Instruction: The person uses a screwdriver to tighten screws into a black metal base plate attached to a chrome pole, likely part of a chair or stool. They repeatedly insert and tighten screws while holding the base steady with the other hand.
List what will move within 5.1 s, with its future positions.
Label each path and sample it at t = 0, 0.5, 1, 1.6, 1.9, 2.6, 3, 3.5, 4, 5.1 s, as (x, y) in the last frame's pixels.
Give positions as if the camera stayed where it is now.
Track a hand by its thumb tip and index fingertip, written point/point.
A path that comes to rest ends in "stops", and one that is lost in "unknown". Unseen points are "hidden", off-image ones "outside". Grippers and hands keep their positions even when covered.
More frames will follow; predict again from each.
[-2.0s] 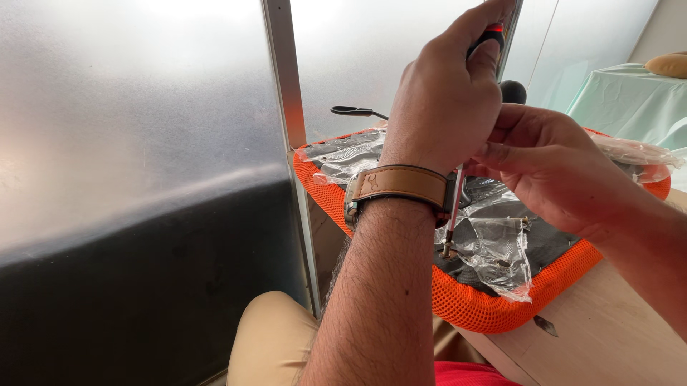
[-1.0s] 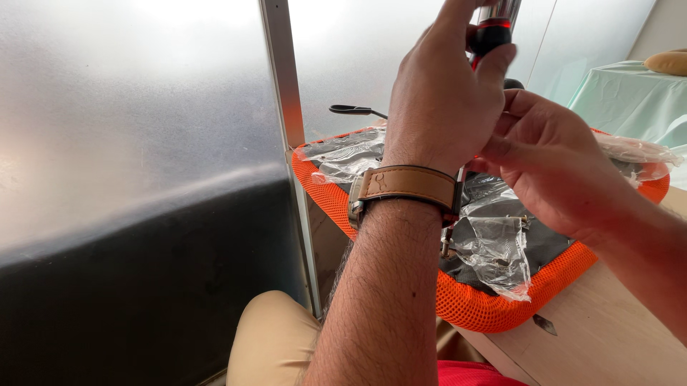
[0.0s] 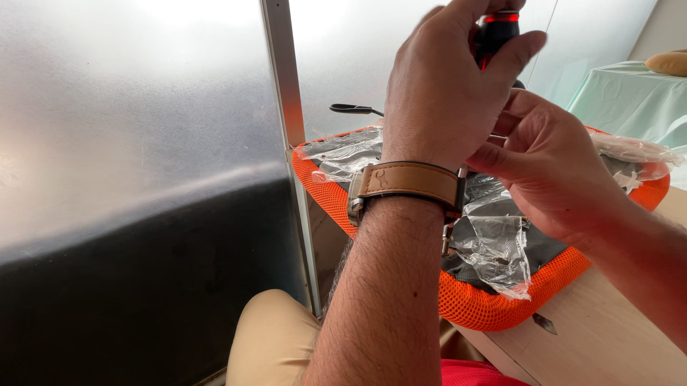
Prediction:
red and black screwdriver: (476, 129) (472, 129) (472, 129) (473, 129) (477, 127) (496, 43) (500, 42) (462, 66) (465, 133) (463, 130)
left hand: (538, 36)/(505, 5) (537, 33)/outside (544, 42)/(510, 15) (496, 39)/outside (534, 44)/outside (523, 22)/outside (511, 49)/outside (502, 49)/(459, 18) (491, 28)/outside (501, 58)/(470, 13)
right hand: (471, 146)/(463, 105) (470, 145)/(464, 100) (471, 146)/(461, 107) (484, 132)/(463, 98) (475, 137)/(466, 116) (487, 133)/(467, 124) (487, 130)/(462, 129) (471, 149)/(456, 129) (482, 116)/(454, 115) (471, 134)/(460, 105)

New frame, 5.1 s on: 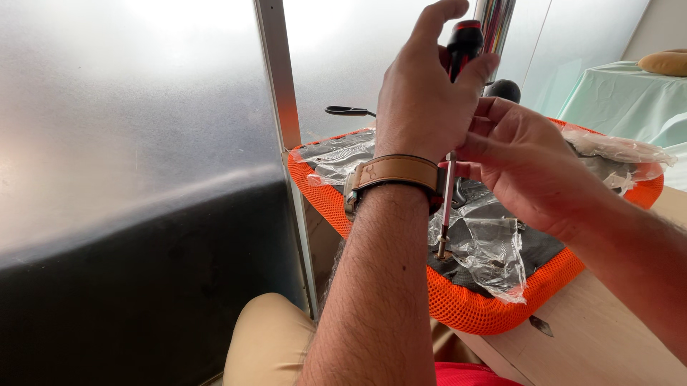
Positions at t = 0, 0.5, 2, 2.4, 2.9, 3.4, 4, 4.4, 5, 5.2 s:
left hand: (491, 59)/(460, 15) (488, 58)/(450, 10) (464, 51)/(445, 14) (447, 44)/(440, 4) (452, 42)/(442, 6) (472, 38)/outside (481, 50)/(456, 15) (475, 43)/(465, 6) (482, 52)/(463, 14) (483, 35)/(466, 7)
right hand: (463, 135)/(452, 106) (460, 139)/(446, 109) (462, 120)/(435, 118) (452, 131)/(435, 110) (454, 128)/(438, 104) (457, 126)/(439, 105) (448, 144)/(436, 113) (457, 137)/(436, 113) (449, 146)/(439, 118) (457, 138)/(439, 116)

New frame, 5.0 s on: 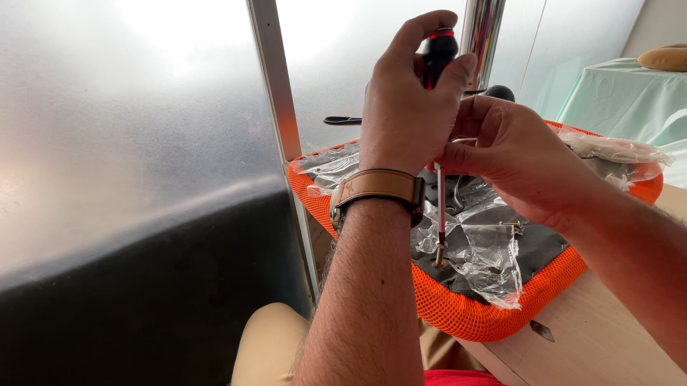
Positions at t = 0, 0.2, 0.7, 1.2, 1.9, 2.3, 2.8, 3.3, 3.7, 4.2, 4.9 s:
red and black screwdriver: (440, 136) (441, 137) (435, 137) (442, 138) (440, 137) (441, 138) (442, 139) (438, 138) (428, 156) (416, 178) (401, 166)
left hand: (466, 60)/(447, 24) (467, 44)/(449, 18) (459, 44)/(430, 23) (461, 38)/(446, 5) (457, 49)/(444, 12) (462, 27)/(450, 0) (462, 48)/(451, 17) (468, 54)/(452, 18) (457, 53)/(459, 29) (406, 101)/(413, 64) (375, 79)/(372, 52)
right hand: (439, 153)/(429, 126) (447, 145)/(429, 123) (446, 143)/(429, 120) (447, 143)/(422, 119) (445, 141)/(423, 123) (449, 139)/(423, 114) (450, 142)/(424, 117) (443, 149)/(420, 134) (426, 173)/(401, 171) (416, 214)/(386, 186) (428, 249)/(428, 235)

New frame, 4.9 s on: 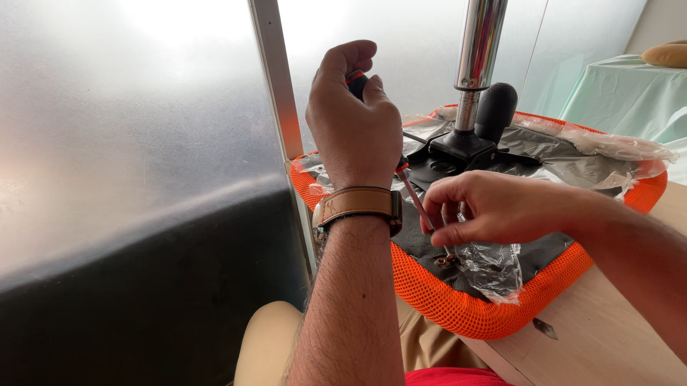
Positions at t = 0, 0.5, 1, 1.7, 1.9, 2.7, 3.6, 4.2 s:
red and black screwdriver: (400, 165) (408, 162) (417, 155) (413, 153) (414, 153) (447, 133) (405, 195) (417, 184)
metal screw: (450, 259) (453, 241) (451, 218) (494, 168) (501, 194) hidden hidden hidden
left hand: (373, 78)/(370, 51) (403, 83)/(394, 51) (429, 84)/(397, 60) (421, 85)/(391, 62) (424, 86)/(392, 63) (465, 124)/(443, 84) (405, 192)/(419, 182) (422, 178)/(433, 168)
right hand: (428, 249)/(429, 234) (451, 253)/(436, 236) (456, 224)/(440, 216) (494, 158)/(479, 152) (491, 214)/(489, 205) (495, 238)/(455, 212) (511, 237)/(500, 216) (502, 223)/(502, 210)

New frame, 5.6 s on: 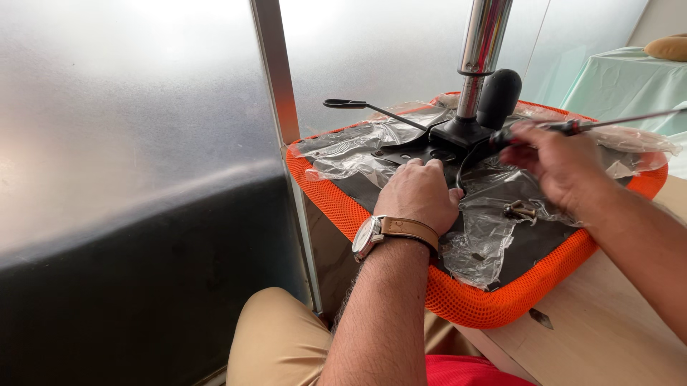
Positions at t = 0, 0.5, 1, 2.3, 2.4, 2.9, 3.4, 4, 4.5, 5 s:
red and black screwdriver: (585, 127) (585, 121) (590, 114) (578, 186) stops
right hand: (522, 126)/(521, 129) (510, 133)/(508, 132) (529, 115)/(526, 123) (513, 212)/(519, 194) (506, 211)/(516, 199) (492, 179)/(486, 158) (487, 189)/(486, 154) (502, 187)/(495, 162) (508, 185)/(512, 184) (483, 157)/(491, 155)

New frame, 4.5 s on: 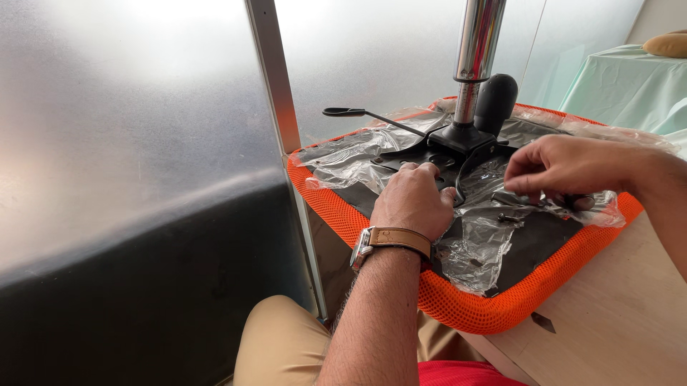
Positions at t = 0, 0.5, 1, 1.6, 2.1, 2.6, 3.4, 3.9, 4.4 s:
red and black screwdriver: (569, 196) (569, 196) (569, 196) (569, 196) (567, 169) (573, 166) (633, 150) (632, 154) (670, 193)
left hand: (454, 193)/(434, 174) (455, 192)/(435, 173) (454, 193)/(434, 174) (452, 191)/(434, 174) (534, 194)/(521, 182) (541, 190)/(531, 173) (552, 213)/(528, 196) (558, 314)/(546, 215) (436, 290)/(410, 189)
right hand: (508, 190)/(511, 189) (482, 162)/(490, 160) (479, 161)/(482, 157) (538, 152)/(543, 145) (563, 154)/(560, 152) (566, 156)/(578, 139) (614, 117)/(612, 129) (601, 137)/(633, 126) (609, 153)/(622, 170)

